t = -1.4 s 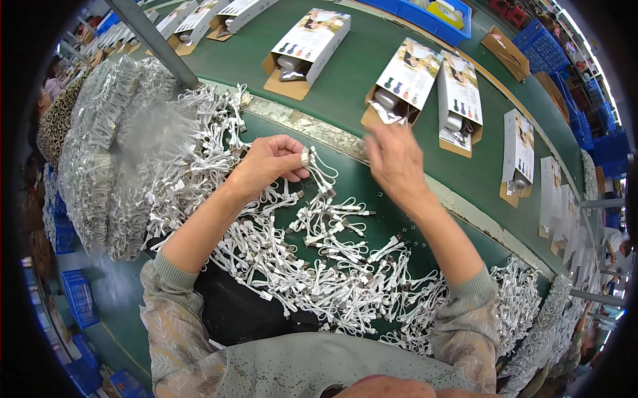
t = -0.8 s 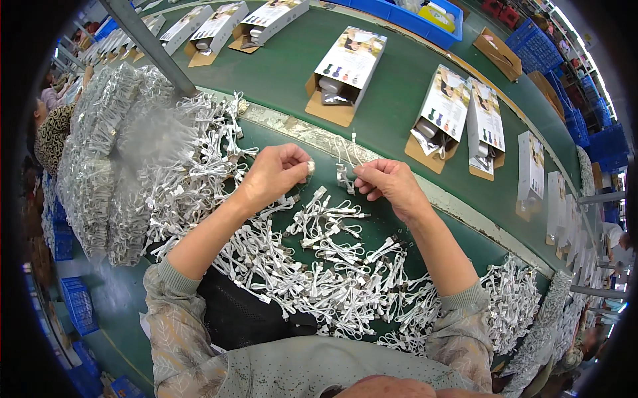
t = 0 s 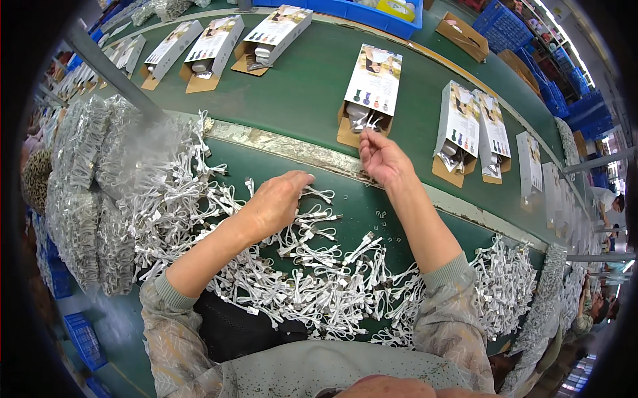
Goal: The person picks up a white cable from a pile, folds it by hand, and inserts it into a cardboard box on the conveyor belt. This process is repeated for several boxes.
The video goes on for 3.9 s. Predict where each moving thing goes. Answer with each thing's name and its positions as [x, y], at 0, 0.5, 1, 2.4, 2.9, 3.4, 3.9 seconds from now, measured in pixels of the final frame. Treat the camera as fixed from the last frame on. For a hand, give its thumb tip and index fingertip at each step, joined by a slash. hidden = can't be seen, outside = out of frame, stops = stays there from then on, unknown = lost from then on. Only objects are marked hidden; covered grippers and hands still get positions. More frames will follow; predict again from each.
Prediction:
folded white USB cable: [368, 122] [403, 133] [403, 133] hidden hidden hidden hidden
folded white USB cable: [315, 193] [302, 191] [252, 83] [340, 108] [340, 108] hidden hidden
folded white USB cable: hidden [317, 216] [302, 174] [385, 108] hidden hidden hidden
folded white USB cable: hidden hidden hidden [280, 154] [299, 85] [324, 105] [324, 105]
folded white USB cable: hidden hidden hidden [225, 181] [234, 166] [226, 88] [273, 82]
left hand: [299, 192]/[309, 179] [286, 191]/[281, 187] [251, 95]/[245, 98] [237, 171]/[237, 180] [241, 172]/[244, 170] [230, 96]/[230, 98] [239, 173]/[233, 165]
right hand: [367, 128]/[365, 132] [333, 220]/[335, 205] [330, 175]/[323, 180] [301, 165]/[297, 171] [306, 82]/[303, 87] [304, 186]/[316, 192] [308, 183]/[322, 191]

